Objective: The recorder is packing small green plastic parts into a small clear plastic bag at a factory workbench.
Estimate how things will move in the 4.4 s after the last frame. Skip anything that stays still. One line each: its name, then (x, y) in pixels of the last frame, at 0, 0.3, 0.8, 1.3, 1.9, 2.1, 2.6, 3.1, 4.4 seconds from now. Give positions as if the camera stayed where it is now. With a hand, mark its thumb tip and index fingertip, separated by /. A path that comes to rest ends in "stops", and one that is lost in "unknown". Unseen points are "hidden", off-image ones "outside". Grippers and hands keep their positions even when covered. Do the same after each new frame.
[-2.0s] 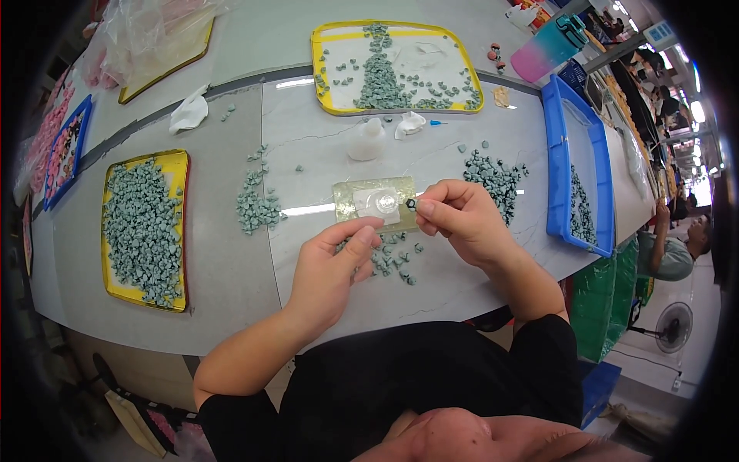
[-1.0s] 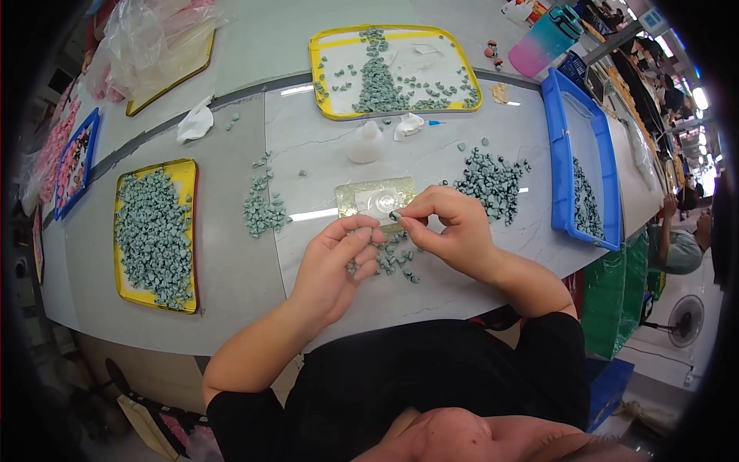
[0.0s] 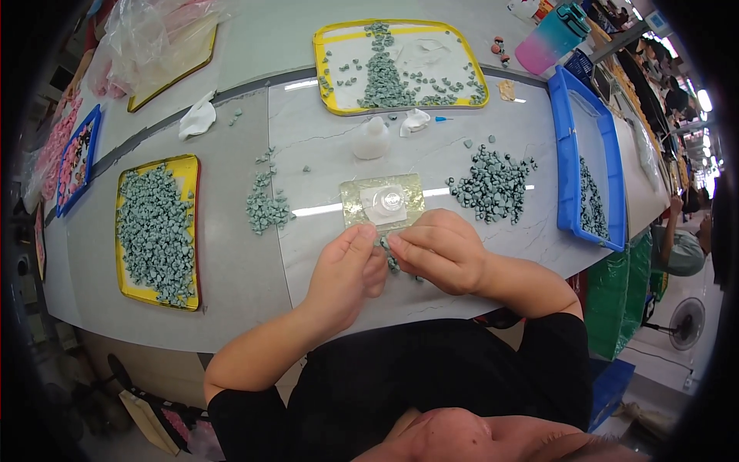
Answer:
white plastic squeeze bottle: (369, 140) (369, 140) (369, 140) (369, 140) (369, 140) (369, 140) (369, 140) (369, 140) (411, 151)
left hand: (369, 225)/(377, 244) (365, 228)/(370, 250) (359, 242)/(364, 253) (369, 239)/(374, 248) (379, 258)/(374, 262) (379, 258)/(375, 261) (373, 254)/(372, 260) (377, 250)/(373, 258) (364, 262)/(367, 278)
right hand: (403, 255)/(398, 243) (394, 258)/(390, 243) (386, 255)/(380, 247) (396, 243)/(390, 228) (393, 252)/(391, 248) (393, 252)/(392, 248) (393, 249)/(384, 238) (390, 250)/(393, 245) (409, 177)/(406, 142)

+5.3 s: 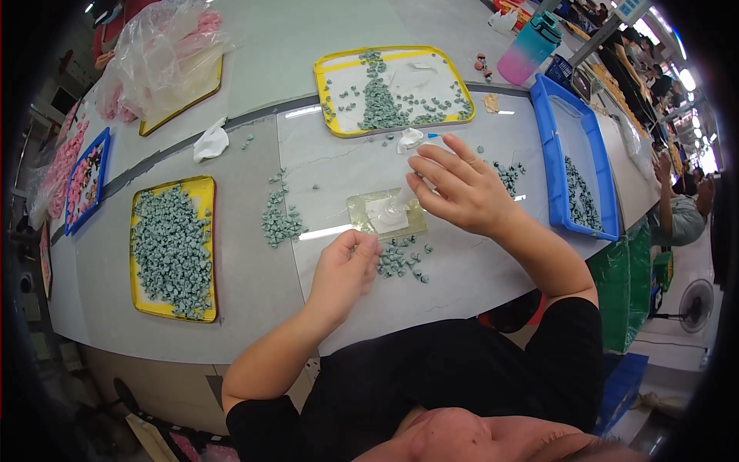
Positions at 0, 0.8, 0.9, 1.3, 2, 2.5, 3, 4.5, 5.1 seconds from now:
white plastic squeeze bottle: (409, 192) (413, 155) (411, 143) (371, 151) stops
small green plastic part: hidden hidden hidden hidden (451, 186) (409, 227) (387, 232) (388, 214) (374, 234)
left hand: (374, 237)/(377, 253) (354, 235)/(368, 234) (353, 236)/(365, 231) (365, 241)/(373, 233) (383, 231)/(391, 228) (401, 234)/(410, 239) (383, 241)/(388, 238) (357, 220)/(361, 249) (365, 222)/(368, 253)
right hand: (431, 185)/(421, 182) (430, 160)/(421, 141) (415, 157)/(412, 135) (380, 162)/(373, 140) (455, 192)/(451, 183) (424, 228)/(416, 217) (405, 243)/(395, 229) (395, 223)/(395, 217) (387, 244)/(384, 233)

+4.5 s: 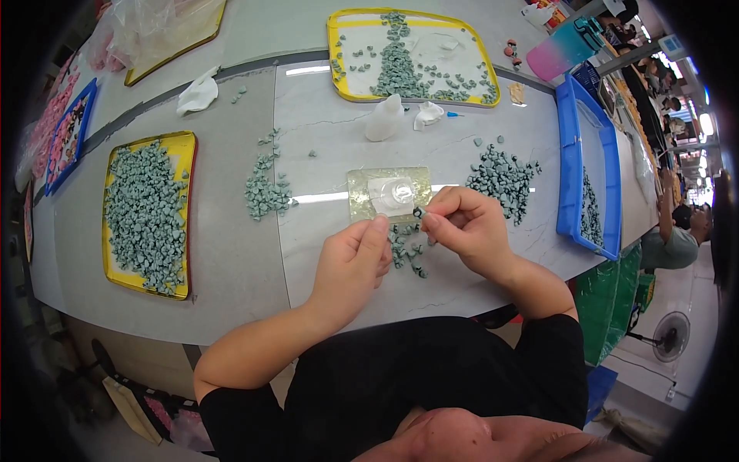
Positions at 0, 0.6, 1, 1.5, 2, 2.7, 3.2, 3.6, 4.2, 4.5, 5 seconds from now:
small green plastic part: (418, 214) (400, 239) (402, 240) (402, 231) (414, 241) hidden hidden hidden hidden hidden hidden
small green plastic part: hidden hidden hidden hidden hidden hidden hidden hidden (419, 212) (418, 195) (420, 199)
left hand: (380, 218)/(381, 257) (389, 221)/(389, 262) (386, 225)/(392, 263) (389, 231)/(397, 259) (404, 240)/(398, 270) (398, 230)/(413, 230) (405, 230)/(419, 235) (404, 231)/(420, 237) (396, 226)/(406, 216) (390, 221)/(394, 208) (377, 214)/(381, 231)
right hand: (426, 226)/(427, 219) (413, 252)/(414, 241) (411, 252)/(411, 246) (416, 239)/(414, 225) (432, 241)/(425, 229) (474, 154)/(471, 146) (424, 234)/(418, 220) (422, 243)/(412, 229) (432, 228)/(432, 213) (437, 212)/(432, 197) (434, 214)/(431, 204)

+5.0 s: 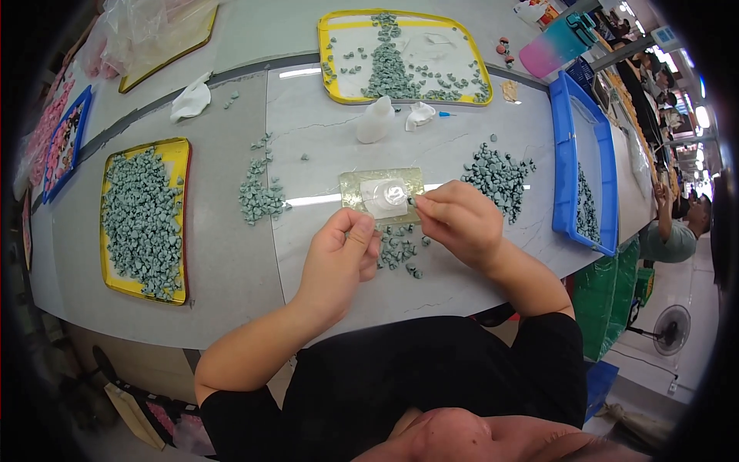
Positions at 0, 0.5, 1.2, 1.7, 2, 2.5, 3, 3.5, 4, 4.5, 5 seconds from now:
small green plastic part: (410, 201) (401, 223) (391, 237) (393, 229) (391, 230) (390, 235) (387, 238) hidden hidden hidden hidden
small green plastic part: hidden hidden hidden hidden hidden hidden hidden hidden (452, 189) (413, 220) (399, 231)
left hand: (367, 216)/(372, 234) (375, 217)/(385, 243) (377, 228)/(387, 249) (386, 243)/(384, 242) (379, 240)/(382, 245) (376, 236)/(382, 251) (375, 234)/(379, 261) (370, 227)/(369, 265) (393, 258)/(383, 278) (383, 226)/(394, 236) (388, 232)/(398, 237)
right hand: (425, 215)/(421, 205) (411, 229)/(413, 221) (400, 248)/(400, 238) (403, 233)/(398, 218) (403, 236)/(395, 219) (401, 240)/(394, 227) (401, 243)/(396, 233) (404, 238)/(396, 224) (462, 190)/(454, 181) (422, 223)/(422, 206) (418, 244)/(412, 231)

